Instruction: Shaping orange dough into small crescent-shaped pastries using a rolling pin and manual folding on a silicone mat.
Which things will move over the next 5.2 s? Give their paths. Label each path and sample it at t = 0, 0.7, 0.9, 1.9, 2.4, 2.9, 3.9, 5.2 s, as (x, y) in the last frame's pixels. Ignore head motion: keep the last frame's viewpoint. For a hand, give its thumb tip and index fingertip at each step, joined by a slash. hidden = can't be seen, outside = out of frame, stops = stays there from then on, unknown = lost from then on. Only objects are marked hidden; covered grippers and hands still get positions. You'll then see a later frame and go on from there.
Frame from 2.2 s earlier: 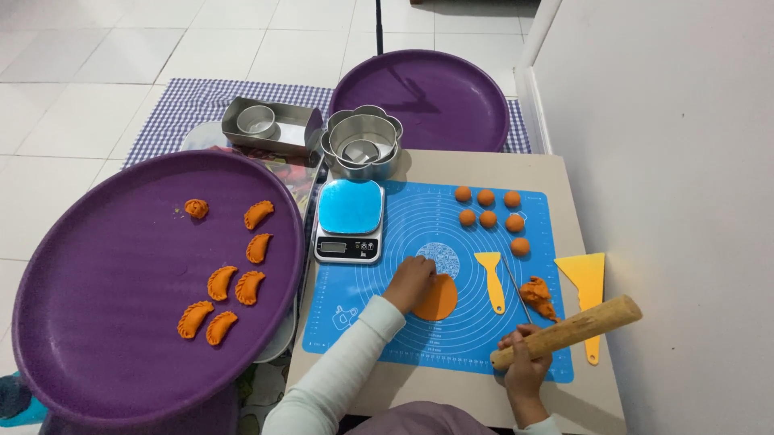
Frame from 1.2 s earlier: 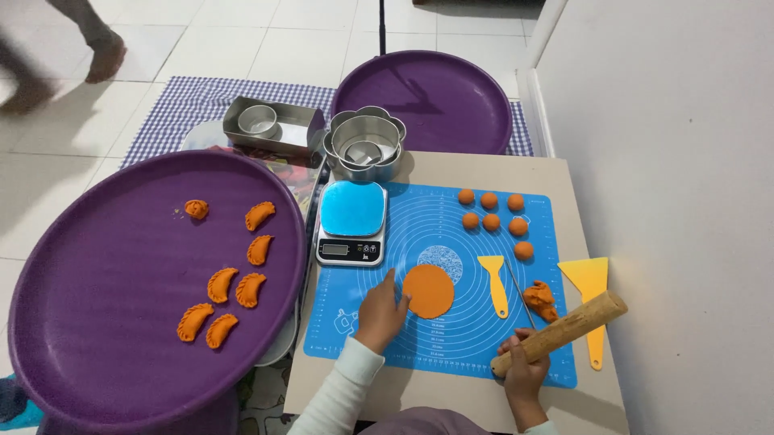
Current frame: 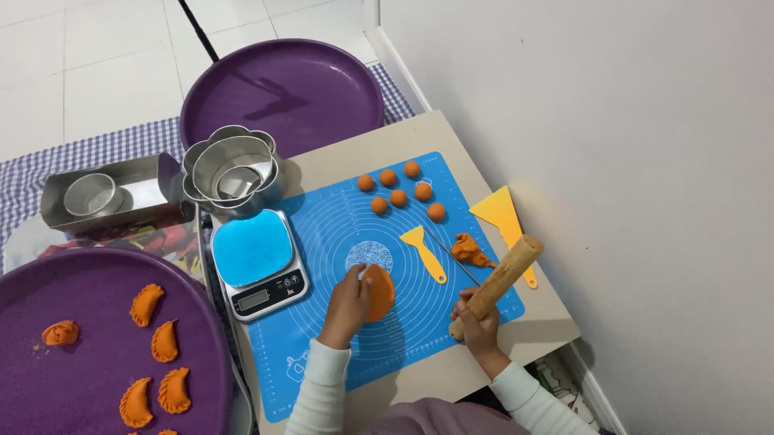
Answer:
wooden rolling pin: (495, 288) (526, 273) (600, 298) (570, 305) (547, 302) (526, 292) (523, 290) (508, 288)
flat orange dough disc: (373, 292) (381, 285) (381, 285) (389, 285) (391, 287) (379, 293) (379, 293) (362, 300)
left hand: (367, 277)/(364, 269) (355, 290)/(333, 274) (358, 296)/(339, 279) (371, 283)/(365, 272) (381, 275)/(378, 275) (359, 292)/(359, 279) (361, 292)/(361, 280) (342, 301)/(343, 288)
right hand: (461, 301)/(463, 295) (479, 285)/(484, 280) (531, 283)/(542, 270) (509, 298)/(515, 287) (494, 304)/(496, 288) (483, 300)/(484, 283) (480, 298)/(482, 284) (466, 302)/(469, 287)

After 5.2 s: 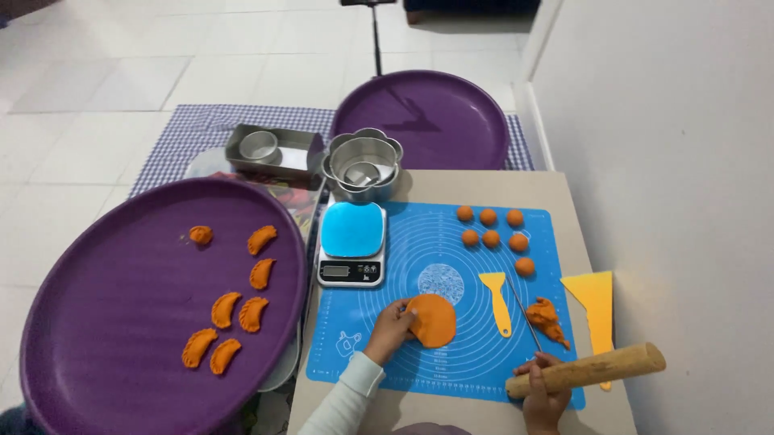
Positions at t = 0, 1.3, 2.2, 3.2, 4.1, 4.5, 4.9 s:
wooden rolling pin: (584, 372) (430, 330) (428, 308) (431, 302) (540, 237) stops
left hand: (414, 313)/(417, 303) (408, 329)/(398, 300) (417, 311)/(398, 268) (419, 297)/(398, 256) (378, 367)/(380, 347) (375, 366)/(377, 348) (370, 363)/(370, 345)
right hand: (532, 367)/(539, 353) (441, 342)/(439, 320) (432, 297)/(444, 261) (436, 276)/(454, 244) (539, 249)/(554, 255) (537, 252)/(552, 255) (533, 253)/(548, 241)

